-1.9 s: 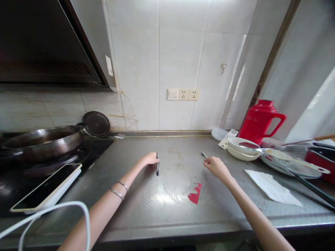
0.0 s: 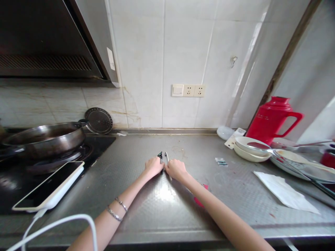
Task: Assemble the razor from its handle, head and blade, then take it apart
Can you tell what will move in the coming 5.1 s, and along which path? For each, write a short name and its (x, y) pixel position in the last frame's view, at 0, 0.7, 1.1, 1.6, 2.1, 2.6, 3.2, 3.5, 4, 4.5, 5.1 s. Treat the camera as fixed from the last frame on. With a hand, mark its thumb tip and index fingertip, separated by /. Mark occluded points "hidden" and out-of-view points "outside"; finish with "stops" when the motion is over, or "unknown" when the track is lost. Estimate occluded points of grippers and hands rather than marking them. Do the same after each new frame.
black and silver razor handle: (161, 164) (162, 164) (162, 164) (162, 164) (162, 164) (162, 164) (162, 164) (162, 164) (162, 164) (162, 165) (152, 152)
black razor head: (160, 154) (160, 154) (160, 154) (160, 154) (160, 154) (160, 154) (160, 154) (160, 154) (160, 154) (158, 150) (155, 145)
clear plastic blade cartridge tray: (221, 162) (222, 161) (222, 161) (208, 159) (175, 160) stops
teal razor blade cartridge: (221, 162) (222, 161) (222, 161) (207, 158) (175, 160) stops
left hand: (163, 163)/(160, 165) (156, 158)/(155, 163) (156, 159)/(155, 163) (156, 159)/(155, 163) (156, 159)/(155, 163) (153, 157)/(152, 161) (150, 154)/(147, 151) (150, 156)/(146, 151) (154, 153)/(154, 155) (163, 159)/(161, 159) (154, 145)/(155, 148)
right hand: (166, 164)/(169, 167) (215, 158)/(215, 153) (222, 165)/(221, 158) (206, 161)/(206, 154) (174, 165)/(175, 156) (173, 165)/(174, 157) (183, 156)/(181, 152) (187, 156)/(185, 153) stops

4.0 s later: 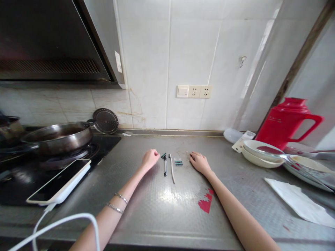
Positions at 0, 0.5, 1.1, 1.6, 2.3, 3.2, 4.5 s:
black and silver razor handle: (165, 166) (165, 166) (156, 153) (152, 153) (153, 151) (162, 156) (164, 152)
white toothbrush: (172, 169) (172, 169) (172, 169) (172, 169) (172, 169) (172, 168) (183, 150)
black razor head: (163, 155) (161, 151) (159, 146) (156, 149) hidden (153, 151) (153, 151)
left hand: (158, 154)/(157, 156) (166, 160)/(165, 160) (158, 146)/(159, 149) (155, 147)/(155, 152) (155, 144)/(157, 149) (165, 151)/(168, 151) (171, 157)/(167, 155)
right hand: (191, 157)/(189, 155) (191, 157)/(189, 155) (191, 157)/(189, 155) (191, 157)/(189, 155) (191, 157)/(189, 155) (171, 168)/(175, 172) (187, 151)/(184, 149)

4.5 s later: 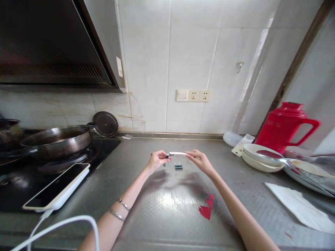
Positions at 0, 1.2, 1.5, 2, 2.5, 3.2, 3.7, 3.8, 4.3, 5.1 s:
black and silver razor handle: (164, 156) (166, 156) (167, 156) (166, 156) (165, 153) (168, 152) (168, 152) (167, 152) (169, 152) (170, 153)
white toothbrush: (183, 154) (184, 152) (184, 153) (186, 154) (183, 157) (179, 163) (174, 169) (175, 169) (179, 163) (179, 164)
left hand: (171, 161)/(167, 158) (173, 161)/(169, 159) (173, 161)/(169, 159) (172, 160)/(168, 158) (168, 153)/(168, 154) (170, 153)/(171, 156) (172, 155)/(172, 154) stops
right hand: (188, 155)/(184, 153) (188, 154)/(184, 150) (188, 155)/(184, 151) (188, 155)/(185, 153) (183, 161)/(181, 158) (178, 169)/(180, 159) (174, 173)/(176, 163) (175, 173)/(177, 163) (175, 171)/(180, 161) (178, 172)/(180, 162)

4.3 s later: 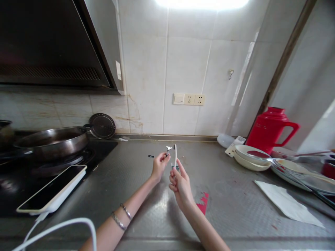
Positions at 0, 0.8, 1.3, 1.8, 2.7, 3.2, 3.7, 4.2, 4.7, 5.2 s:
black and silver razor handle: (166, 153) (167, 154) (167, 154) (165, 158) (167, 158) (167, 162) (167, 164) (168, 166) (166, 160) (166, 160)
white toothbrush: (175, 164) (176, 164) (176, 167) (182, 155) (179, 158) (188, 154) (191, 158) (187, 158) (189, 160) (175, 170)
left hand: (170, 156)/(170, 155) (171, 157)/(170, 155) (169, 156)/(170, 154) (167, 154)/(170, 158) (168, 157)/(166, 163) (167, 155)/(170, 162) (170, 158)/(170, 166) (172, 159)/(171, 168) (168, 153)/(168, 163) (167, 153)/(168, 164)
right hand: (172, 171)/(177, 162) (175, 172)/(177, 162) (176, 173)/(177, 164) (186, 163)/(183, 156) (184, 166)/(180, 158) (193, 159)/(188, 156) (194, 160)/(189, 156) (193, 161)/(188, 157) (191, 166)/(187, 160) (175, 175)/(172, 180)

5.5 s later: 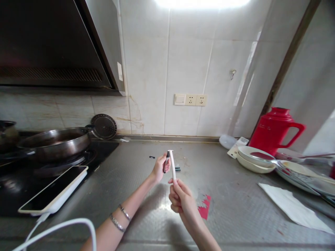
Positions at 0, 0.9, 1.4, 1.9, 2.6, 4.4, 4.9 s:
white toothbrush: (174, 174) (171, 170) (171, 174) (176, 169) (177, 155) (181, 153) (186, 153)
right hand: (174, 177)/(170, 182) (168, 177)/(166, 181) (171, 178)/(168, 181) (174, 172)/(172, 174) (178, 154)/(182, 161) (183, 153)/(184, 158) (187, 152)/(188, 158)

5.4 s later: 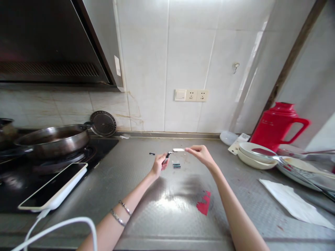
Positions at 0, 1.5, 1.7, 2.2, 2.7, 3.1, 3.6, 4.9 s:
black and silver razor handle: (166, 158) (163, 157) (163, 156) (161, 154) stops
white toothbrush: (185, 150) (179, 145) (180, 145) (174, 166) (171, 176) stops
teal razor blade cartridge: (176, 165) (176, 165) (176, 165) (176, 165) (176, 165) (176, 165) (175, 164) (174, 156)
left hand: (167, 153)/(167, 164) (163, 150)/(166, 158) (163, 149)/(166, 155) (162, 147)/(165, 152) stops
right hand: (186, 149)/(188, 155) (179, 150)/(177, 149) (180, 149)/(177, 149) (174, 167)/(176, 170) (171, 172)/(172, 172) (178, 159)/(177, 160) (178, 164)/(177, 165) (178, 157)/(174, 157)

